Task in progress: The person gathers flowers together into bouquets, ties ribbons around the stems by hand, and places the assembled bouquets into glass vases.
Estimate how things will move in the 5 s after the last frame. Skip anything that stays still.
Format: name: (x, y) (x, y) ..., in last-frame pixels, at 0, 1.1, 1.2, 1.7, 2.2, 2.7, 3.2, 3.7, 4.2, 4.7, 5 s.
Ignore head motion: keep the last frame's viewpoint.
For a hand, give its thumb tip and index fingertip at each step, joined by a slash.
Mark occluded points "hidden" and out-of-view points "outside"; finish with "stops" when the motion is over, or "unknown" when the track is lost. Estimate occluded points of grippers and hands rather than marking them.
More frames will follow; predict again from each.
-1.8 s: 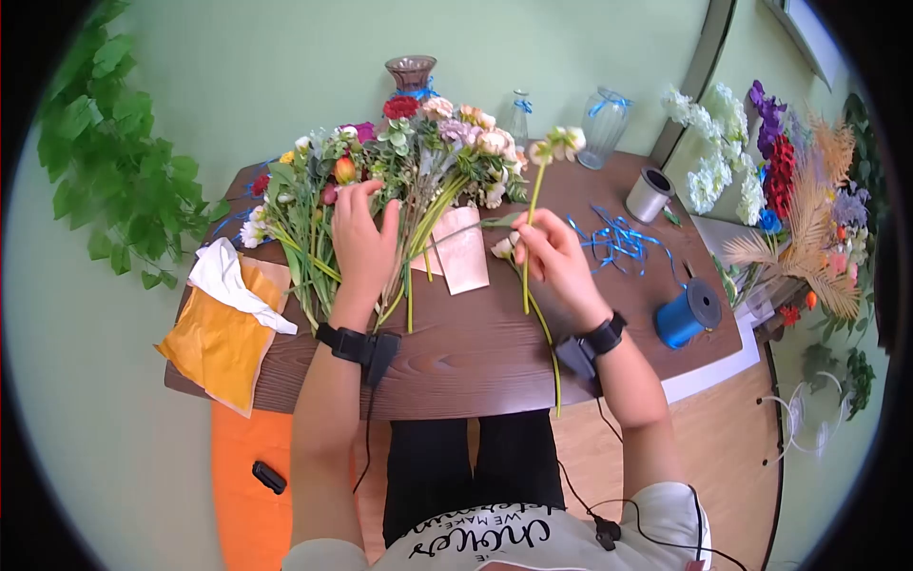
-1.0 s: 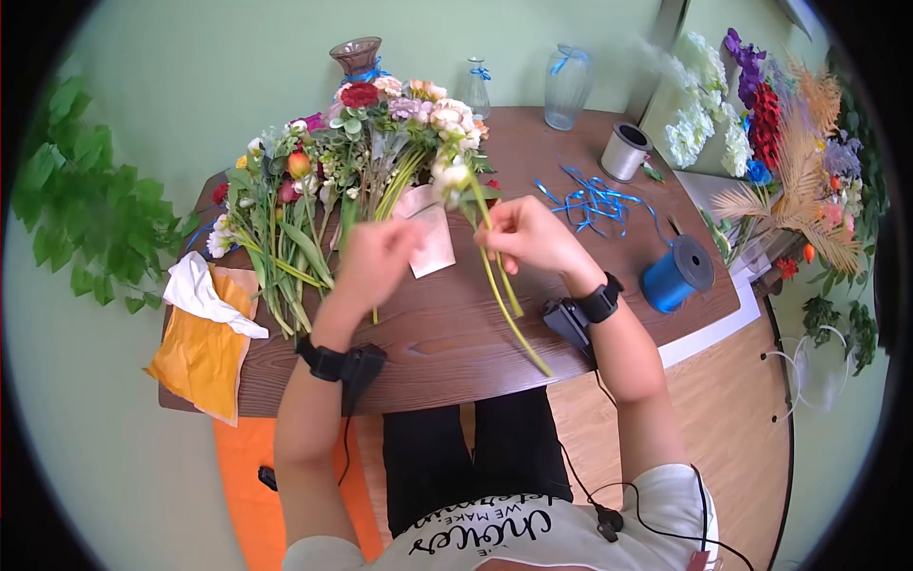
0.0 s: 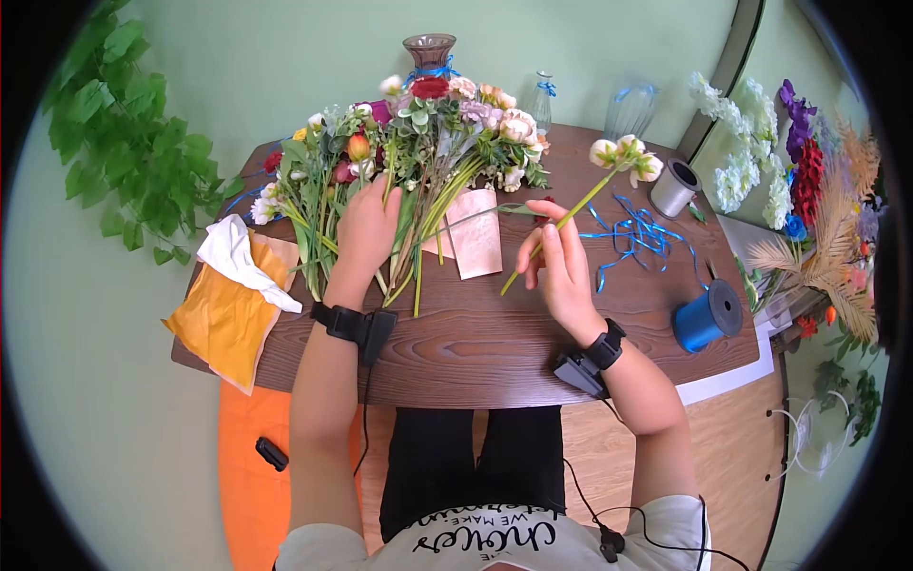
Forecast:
mixed flower bouquet: (599, 186) (550, 187) (551, 186) (565, 194) (580, 194) (545, 198) (518, 194) (506, 182) (566, 175) stops
orange tulip: (358, 147) (328, 87) (301, 78) (226, 145) (475, 156) (487, 151) hidden hidden hidden hidden hidden
dark red flower: (272, 161) (272, 161) (272, 161) (272, 161) (272, 161) (272, 161) (272, 161) (272, 161) (272, 161) (272, 161) (209, 95)
left hand: (393, 189)/(386, 179) (361, 172)/(354, 177) (351, 164)/(345, 165) (375, 197)/(379, 182) (486, 238)/(494, 222) (503, 254)/(509, 234) (504, 253)/(513, 239) (498, 256)/(497, 247) (375, 172)/(373, 163) (308, 217)/(293, 224) (277, 170)/(275, 187)
right hand: (551, 224)/(529, 207) (511, 247)/(496, 251) (510, 248)/(495, 251) (516, 247)/(502, 245) (521, 250)/(510, 254) (515, 255)/(505, 249) (510, 260)/(497, 246) (490, 273)/(476, 253) (533, 233)/(522, 257) (526, 237)/(515, 264) (527, 237)/(510, 256)

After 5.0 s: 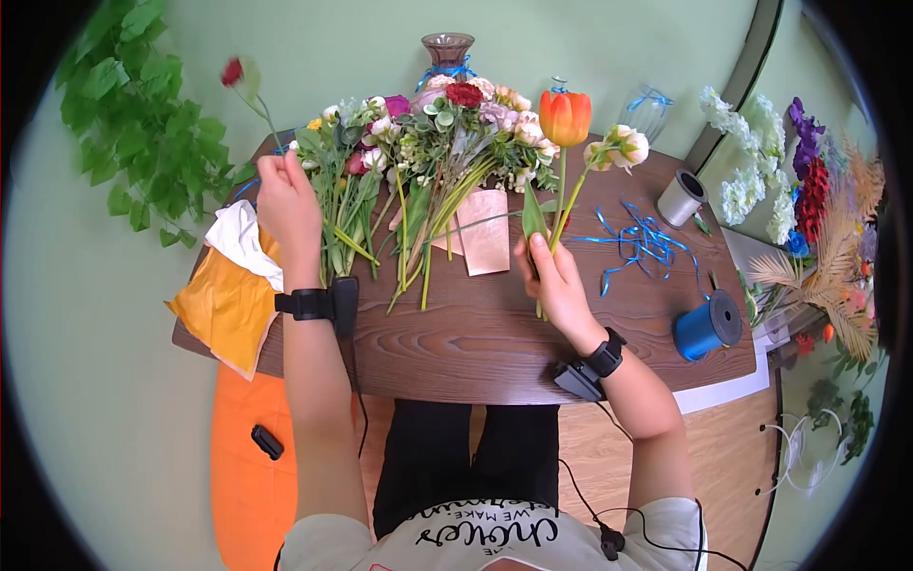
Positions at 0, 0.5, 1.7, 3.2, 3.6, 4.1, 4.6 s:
mixed flower bouquet: (576, 178) (582, 180) (577, 159) (581, 177) (633, 175) (612, 162) (558, 165)
dark red flower: (234, 74) (475, 92) hidden hidden hidden hidden hidden
pale pink peony: hidden hidden (323, 182) (466, 173) hidden hidden hidden
pale pink flower stem: hidden hidden hidden hidden (379, 153) (379, 159) (465, 104)
left hand: (293, 155)/(289, 172) (509, 245)/(494, 255) (347, 195)/(330, 190) (522, 258)/(518, 251) (422, 172)/(410, 173) (403, 188)/(395, 199) (489, 236)/(486, 240)
right hand: (537, 236)/(519, 254) (536, 238)/(516, 250) (538, 241)/(528, 245) (532, 252)/(515, 256) (561, 242)/(551, 252) (541, 244)/(539, 232) (525, 253)/(520, 260)

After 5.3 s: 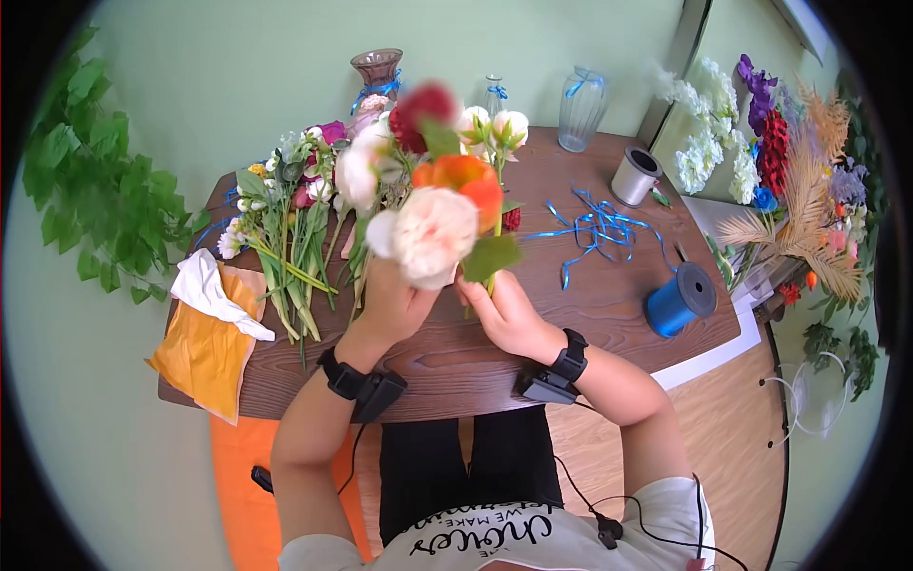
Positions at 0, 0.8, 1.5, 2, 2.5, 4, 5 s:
mixed flower bouquet: (445, 193) (556, 165) (514, 199) (458, 195) (549, 164) (552, 165) (545, 161)
dark red flower: hidden (368, 90) (437, 175) hidden hidden hidden hidden
white berry sprig: hidden hidden hidden hidden hidden (330, 194) (395, 182)
left hand: (436, 269)/(438, 256) (365, 203)/(365, 202) (453, 270)/(453, 251) (445, 264)/(444, 257) (427, 240)/(425, 236) (347, 205)/(352, 215) (388, 228)/(397, 221)
right hand: (462, 278)/(453, 268) (497, 243)/(487, 258) (479, 266)/(473, 257) (464, 272)/(459, 259) (489, 248)/(479, 257) stops

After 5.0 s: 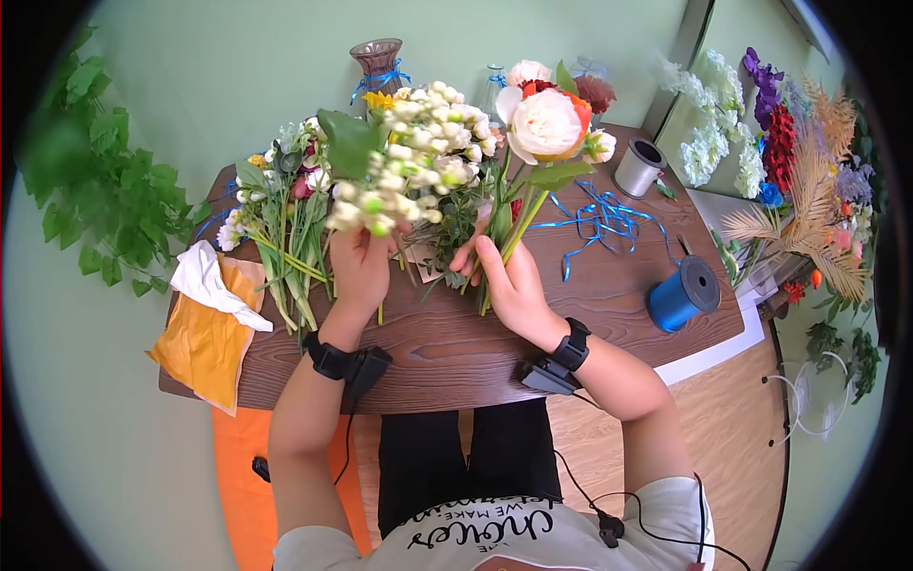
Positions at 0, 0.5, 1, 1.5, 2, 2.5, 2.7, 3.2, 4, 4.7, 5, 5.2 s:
mixed flower bouquet: (545, 150) (540, 153) (535, 154) (526, 157) (485, 156) (448, 173) (434, 169) (455, 153) (551, 148) (561, 143) (563, 154) (519, 152)
white berry sprig: (392, 171) (338, 146) (362, 144) (361, 156) (357, 164) (345, 198) hidden hidden hidden hidden hidden hidden
large magenta peony: (332, 122) (332, 122) (332, 122) (332, 122) (332, 122) (332, 122) (332, 122) (332, 122) (325, 119) (261, 63) (435, 85) hidden
left hand: (385, 218)/(395, 211) (383, 204)/(406, 208) (394, 210)/(423, 211) (396, 208)/(420, 214) (421, 232)/(439, 217) (428, 243)/(440, 235) (431, 244)/(441, 246) (423, 230)/(424, 227) (308, 205)/(305, 202) (347, 196)/(336, 178) (438, 242)/(438, 215) (459, 257)/(465, 233)
right hand: (482, 238)/(473, 245) (479, 241)/(472, 248) (480, 241)/(468, 251) (476, 245)/(465, 255) (461, 264)/(452, 255) (450, 279)/(436, 238) (449, 280)/(432, 238) (462, 259)/(451, 261) (495, 227)/(486, 221) (492, 232)/(483, 230) (491, 236)/(476, 239) (488, 241)/(479, 238)

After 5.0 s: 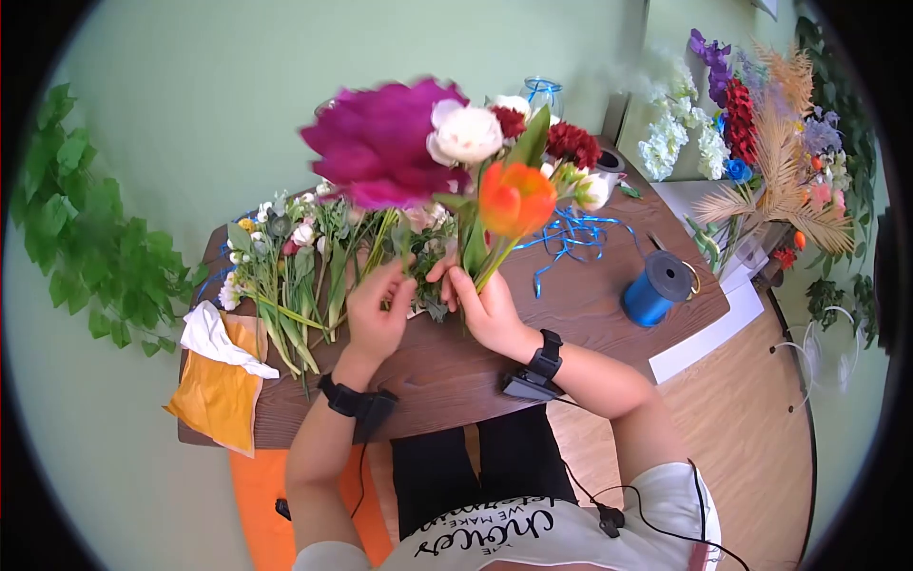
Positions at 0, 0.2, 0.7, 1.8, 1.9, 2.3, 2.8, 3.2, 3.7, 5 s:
mixed flower bouquet: (506, 186) (468, 190) (462, 192) (507, 174) (505, 171) (492, 169) (489, 169) (493, 165) (488, 169) (500, 169)
yellow sunflower: (344, 165) (344, 165) (344, 165) (344, 165) (344, 165) (344, 165) (344, 165) (344, 165) (346, 168) (268, 124)
left hand: (409, 282)/(406, 259) (430, 292)/(431, 271) (439, 297)/(440, 273) (325, 267)/(321, 271) (325, 268)/(321, 272) (319, 254)/(317, 255) (315, 255)/(310, 255) (346, 262)/(339, 266) (352, 259)/(348, 260) (369, 261)/(375, 264)
right hand: (453, 270)/(441, 275) (451, 275)/(443, 274) (448, 282)/(443, 270) (472, 261)/(465, 269) (471, 261)/(464, 269) (467, 264)/(459, 265) (465, 266)/(457, 265) (466, 265)/(458, 263) (464, 267)/(458, 267) (466, 261)/(458, 257)

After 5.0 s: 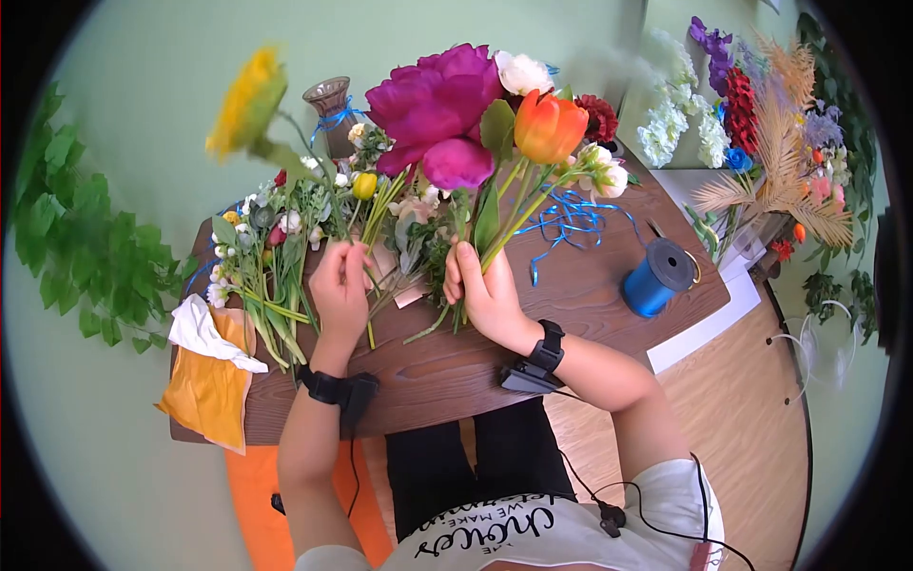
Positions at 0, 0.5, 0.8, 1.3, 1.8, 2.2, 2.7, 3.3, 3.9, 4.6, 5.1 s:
mixed flower bouquet: (496, 150) (488, 158) (470, 170) (424, 204) (318, 278) (264, 255) (240, 264) (237, 252) (237, 275) (235, 276) (249, 257)
yellow sunflower: (248, 103) (438, 168) hidden hidden hidden hidden hidden hidden hidden hidden hidden
left hand: (358, 248)/(365, 252) (441, 298)/(437, 301) (447, 305)/(441, 306) (438, 322)/(433, 285) (429, 346)/(453, 313) (303, 230)/(320, 268) (271, 231)/(286, 260) (294, 228)/(298, 259) (312, 238)/(329, 276) (269, 238)/(300, 282) (294, 233)/(313, 283)
right hand: (461, 247)/(452, 244) (451, 266)/(444, 262) (443, 279)/(443, 244) (439, 297)/(428, 273) (411, 347)/(444, 374) (409, 294)/(389, 295) (407, 313)/(415, 336) (407, 341)/(410, 356) (409, 324)/(409, 331) (406, 335)/(404, 313) (405, 338)/(411, 321)

